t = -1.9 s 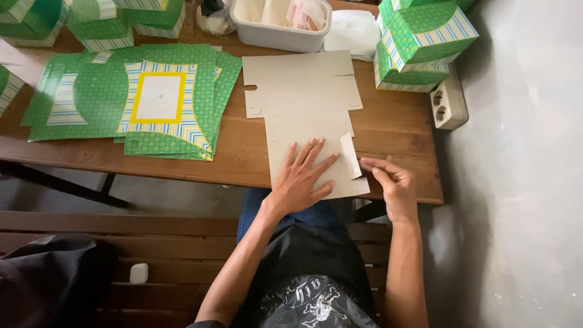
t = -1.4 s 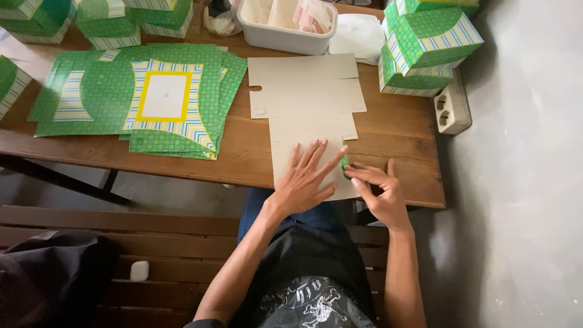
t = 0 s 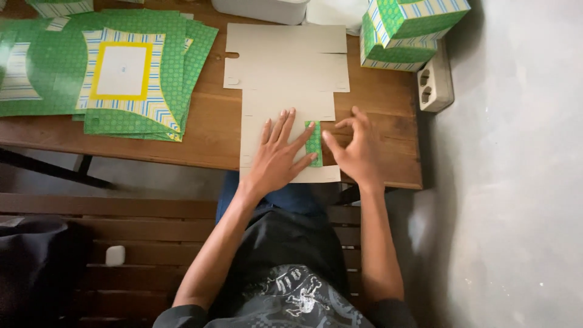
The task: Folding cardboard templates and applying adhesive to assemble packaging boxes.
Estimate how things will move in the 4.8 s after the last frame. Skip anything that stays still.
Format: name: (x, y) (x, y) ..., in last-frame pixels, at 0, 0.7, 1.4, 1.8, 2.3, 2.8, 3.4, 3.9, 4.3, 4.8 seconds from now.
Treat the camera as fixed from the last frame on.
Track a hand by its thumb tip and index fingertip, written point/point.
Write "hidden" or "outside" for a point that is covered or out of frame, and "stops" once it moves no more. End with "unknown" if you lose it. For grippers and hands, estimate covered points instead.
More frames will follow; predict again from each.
right hand: (323, 134)/(336, 130) (316, 132)/(339, 127) (319, 164)/(337, 142) (317, 163)/(337, 143) (316, 138)/(340, 134) (319, 119)/(339, 106) (318, 157)/(336, 136) (319, 145)/(340, 124) (320, 117)/(341, 97) (319, 126)/(340, 107)

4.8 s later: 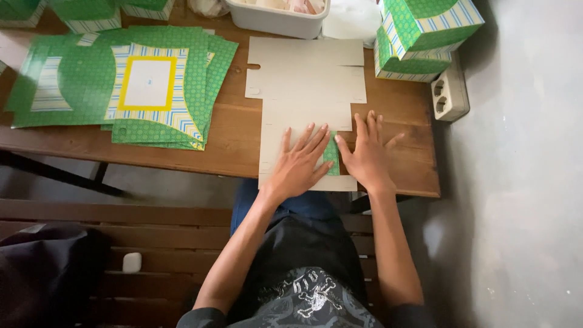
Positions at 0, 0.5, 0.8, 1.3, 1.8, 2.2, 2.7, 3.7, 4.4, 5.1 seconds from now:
left hand: (332, 162)/(330, 132) (330, 167)/(327, 130) (325, 160)/(321, 124) (263, 145)/(267, 130) (271, 167)/(263, 154) (260, 176)/(256, 162) (268, 177)/(266, 174) (273, 168)/(269, 161) (270, 171)/(273, 136) (257, 167)/(285, 145)
right hand: (337, 136)/(357, 117) (340, 168)/(348, 143) (341, 157)/(336, 126) (292, 153)/(305, 122) (290, 151)/(299, 126) (290, 151)/(299, 128) (290, 151)/(299, 130) (291, 153)/(298, 130) (289, 145)/(297, 124) (288, 145)/(297, 125)

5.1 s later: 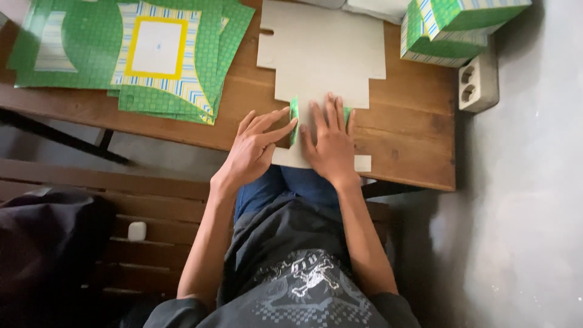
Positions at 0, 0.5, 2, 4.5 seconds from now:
left hand: (267, 146)/(298, 125) (285, 141)/(301, 131) (293, 138)/(295, 85) (295, 123)/(297, 85)
right hand: (300, 126)/(311, 105) (304, 125)/(305, 100) (300, 131)/(299, 107) (514, 262)/(511, 265)

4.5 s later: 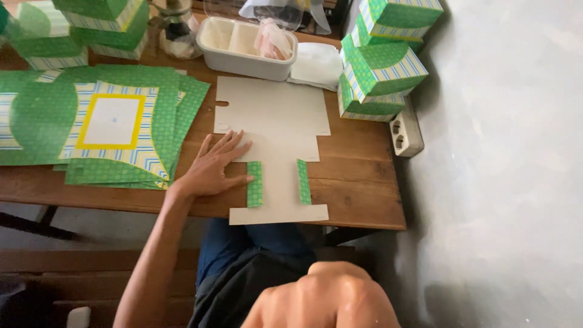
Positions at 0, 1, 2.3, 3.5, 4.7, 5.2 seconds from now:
green patterned cardboard box template: (275, 146) (273, 146) (272, 151) (276, 154) (293, 184) (271, 183)
left hand: (253, 180)/(252, 145) (250, 194)/(249, 142) (251, 190)/(248, 144) (251, 183)/(258, 156) (237, 198)/(240, 141) (253, 177)/(237, 135)
right hand: (467, 292)/(466, 296) outside/(153, 263) (249, 222)/(252, 190) (322, 193)/(302, 188) (361, 149)/(350, 133) (304, 152)/(305, 155)

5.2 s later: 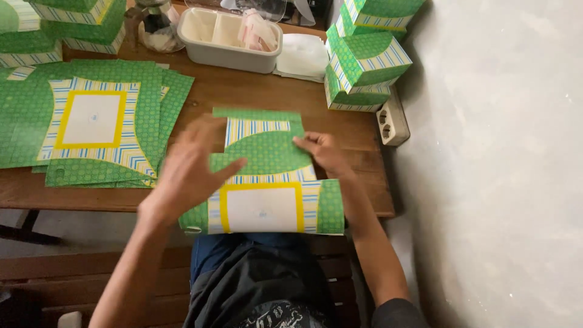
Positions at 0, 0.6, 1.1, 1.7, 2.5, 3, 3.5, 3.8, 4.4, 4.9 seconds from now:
green patterned cardboard box template: (263, 173) (276, 159) (264, 167) stops
left hand: (246, 166)/(227, 124) (206, 159)/(196, 149) (227, 180)/(189, 141) (257, 142)/(246, 115) (279, 150)/(292, 128) (290, 151)/(292, 129) (290, 153)/(289, 112) (288, 153)/(296, 114) (287, 139)/(286, 123) (284, 141)/(285, 122)
right hand: (295, 141)/(297, 144) (315, 132)/(309, 139) (295, 128)/(297, 128) (294, 132)/(303, 135) (299, 126)/(305, 134) (302, 122)/(296, 123) (299, 133)/(294, 106) (300, 134)/(291, 107) (299, 122)/(294, 108) (291, 114)/(298, 98)

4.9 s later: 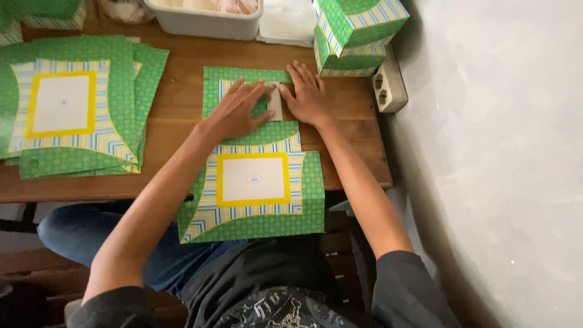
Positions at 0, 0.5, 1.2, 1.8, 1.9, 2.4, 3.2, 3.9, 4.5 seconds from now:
left hand: (273, 114)/(272, 94) (273, 113)/(274, 87) (273, 113)/(273, 90) (272, 114)/(270, 104) stops
right hand: (279, 83)/(286, 66) (277, 78)/(285, 61) (275, 118)/(288, 84) (277, 92)/(292, 71) (277, 87)/(291, 68) (277, 78)/(291, 60) (274, 116)/(288, 79) (277, 104)/(288, 81) (278, 80)/(288, 67)

